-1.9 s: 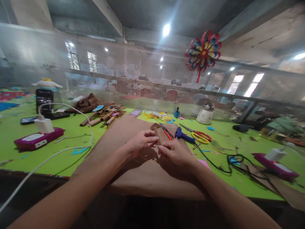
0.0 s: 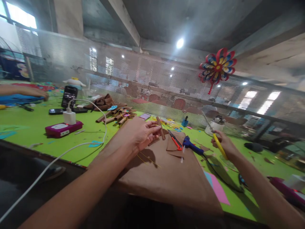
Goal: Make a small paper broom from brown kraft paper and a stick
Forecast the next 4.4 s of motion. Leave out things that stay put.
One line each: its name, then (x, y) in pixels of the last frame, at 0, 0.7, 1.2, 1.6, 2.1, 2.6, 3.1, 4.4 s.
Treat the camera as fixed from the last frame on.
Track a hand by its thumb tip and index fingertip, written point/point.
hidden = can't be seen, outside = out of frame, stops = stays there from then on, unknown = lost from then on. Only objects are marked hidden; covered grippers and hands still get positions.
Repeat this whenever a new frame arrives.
scissors with yellow and red handles: (214, 137) (180, 156) stops
small pleated brown kraft paper piece: (161, 128) (155, 120) (154, 119) (154, 119) (153, 119) (154, 119) stops
left hand: (161, 129)/(159, 125) (157, 122)/(157, 119) (157, 122)/(156, 120) (156, 122)/(156, 119) (155, 122)/(155, 120) (155, 122)/(156, 120) (155, 122)/(155, 120) (156, 123)/(154, 122)
right hand: (212, 142)/(211, 132) (173, 161)/(176, 149) (172, 160)/(175, 148) (173, 159)/(176, 148) (172, 162)/(176, 149) stops

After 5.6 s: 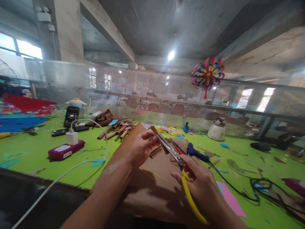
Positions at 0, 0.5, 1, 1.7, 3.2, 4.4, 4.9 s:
scissors with yellow and red handles: (183, 165) (183, 166) (183, 166) (180, 165) (179, 164) (208, 151) (207, 145)
small pleated brown kraft paper piece: (158, 137) (159, 138) (160, 138) (161, 140) (164, 143) (164, 147) (175, 157)
left hand: (159, 138)/(158, 136) (158, 138)/(158, 137) (160, 139)/(158, 138) (161, 140)/(159, 139) (163, 142)/(161, 142) (167, 147)/(165, 144) (175, 159)/(174, 158)
right hand: (176, 174)/(179, 158) (176, 176)/(179, 159) (177, 175)/(179, 159) (176, 172)/(178, 159) (174, 170)/(175, 159) (210, 152)/(211, 150) (209, 148)/(209, 147)

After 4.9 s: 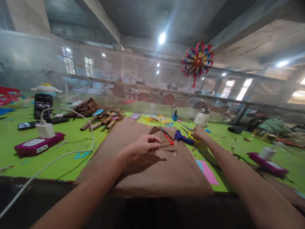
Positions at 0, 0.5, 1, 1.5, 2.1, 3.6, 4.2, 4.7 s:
scissors with yellow and red handles: (192, 132) (200, 136) stops
small pleated brown kraft paper piece: (162, 144) (164, 137) (166, 134) (164, 137) stops
left hand: (162, 146)/(161, 145) (162, 141)/(163, 141) (164, 138)/(166, 137) (165, 138)/(166, 141) (165, 140)/(165, 138) (165, 140)/(165, 143) (165, 138)/(163, 139) (167, 137)/(162, 139)
right hand: (193, 134)/(194, 133) (172, 133)/(167, 131) (169, 133)/(170, 137) (167, 136)/(168, 139) (167, 140)/(168, 139) stops

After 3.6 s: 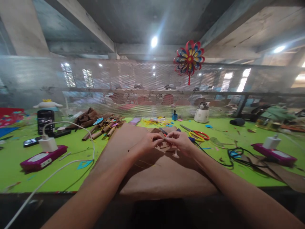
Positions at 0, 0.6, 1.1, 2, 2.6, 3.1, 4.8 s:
small pleated brown kraft paper piece: (163, 139) (162, 139) (161, 138) (160, 138) (159, 138) (159, 138) (156, 129)
left hand: (164, 141)/(165, 144) (164, 139)/(162, 140) (165, 137)/(161, 140) (161, 137)/(158, 139) (156, 132)/(152, 135) (157, 133)/(152, 135) (155, 128)/(159, 125)
right hand: (166, 140)/(167, 140) (165, 139)/(164, 140) (165, 139)/(165, 141) (164, 140)/(165, 141) (165, 143)/(167, 146) (165, 141)/(166, 144) (190, 132)/(191, 130)

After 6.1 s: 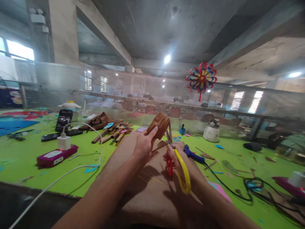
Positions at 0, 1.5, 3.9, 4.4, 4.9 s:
small pleated brown kraft paper piece: (159, 126) (160, 128) (163, 132) stops
left hand: (159, 129)/(160, 126) (160, 130)/(160, 125) (163, 137)/(163, 135) stops
right hand: (168, 147)/(168, 152) (163, 153)/(164, 151) unknown

